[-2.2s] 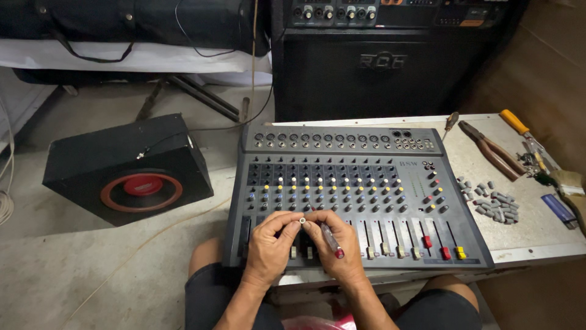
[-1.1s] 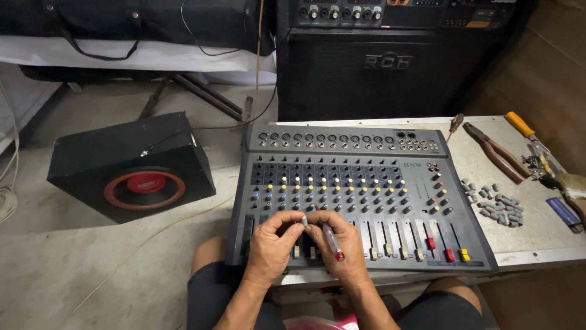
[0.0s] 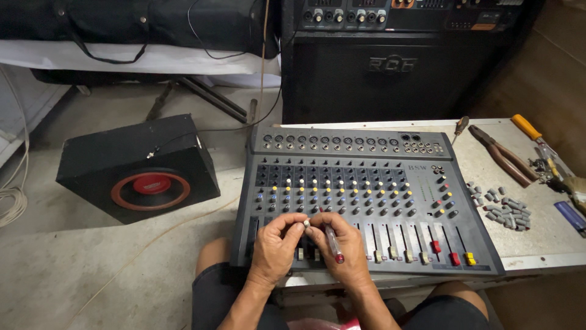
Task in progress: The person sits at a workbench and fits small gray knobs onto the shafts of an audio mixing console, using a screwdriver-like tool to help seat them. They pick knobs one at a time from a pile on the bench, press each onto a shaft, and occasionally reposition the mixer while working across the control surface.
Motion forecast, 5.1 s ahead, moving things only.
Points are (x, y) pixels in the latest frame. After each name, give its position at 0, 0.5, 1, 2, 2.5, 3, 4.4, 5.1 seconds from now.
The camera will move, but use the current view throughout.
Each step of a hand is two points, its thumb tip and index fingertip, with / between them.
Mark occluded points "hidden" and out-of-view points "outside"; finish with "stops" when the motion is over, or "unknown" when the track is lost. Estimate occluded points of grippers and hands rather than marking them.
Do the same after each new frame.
clear screwdriver with red cap: (331, 241) (331, 242) (349, 242) (309, 219) (310, 219) (312, 218) (325, 217) (350, 219)
small gray knob with white top: (307, 223) (305, 225) (301, 221) (271, 180) (274, 181) stops
left hand: (301, 225)/(305, 218) (307, 229)/(308, 222) (302, 224)/(302, 218) (268, 179)/(267, 174) (272, 180)/(270, 177) (270, 178)/(271, 175) (265, 187)/(268, 179) (313, 241)/(319, 233)
right hand: (308, 229)/(313, 224) (308, 231)/(313, 223) (328, 228)/(323, 224) (299, 214)/(303, 205) (298, 215)/(304, 204) (301, 214)/(305, 205) (319, 212)/(317, 206) (341, 210)/(338, 203)

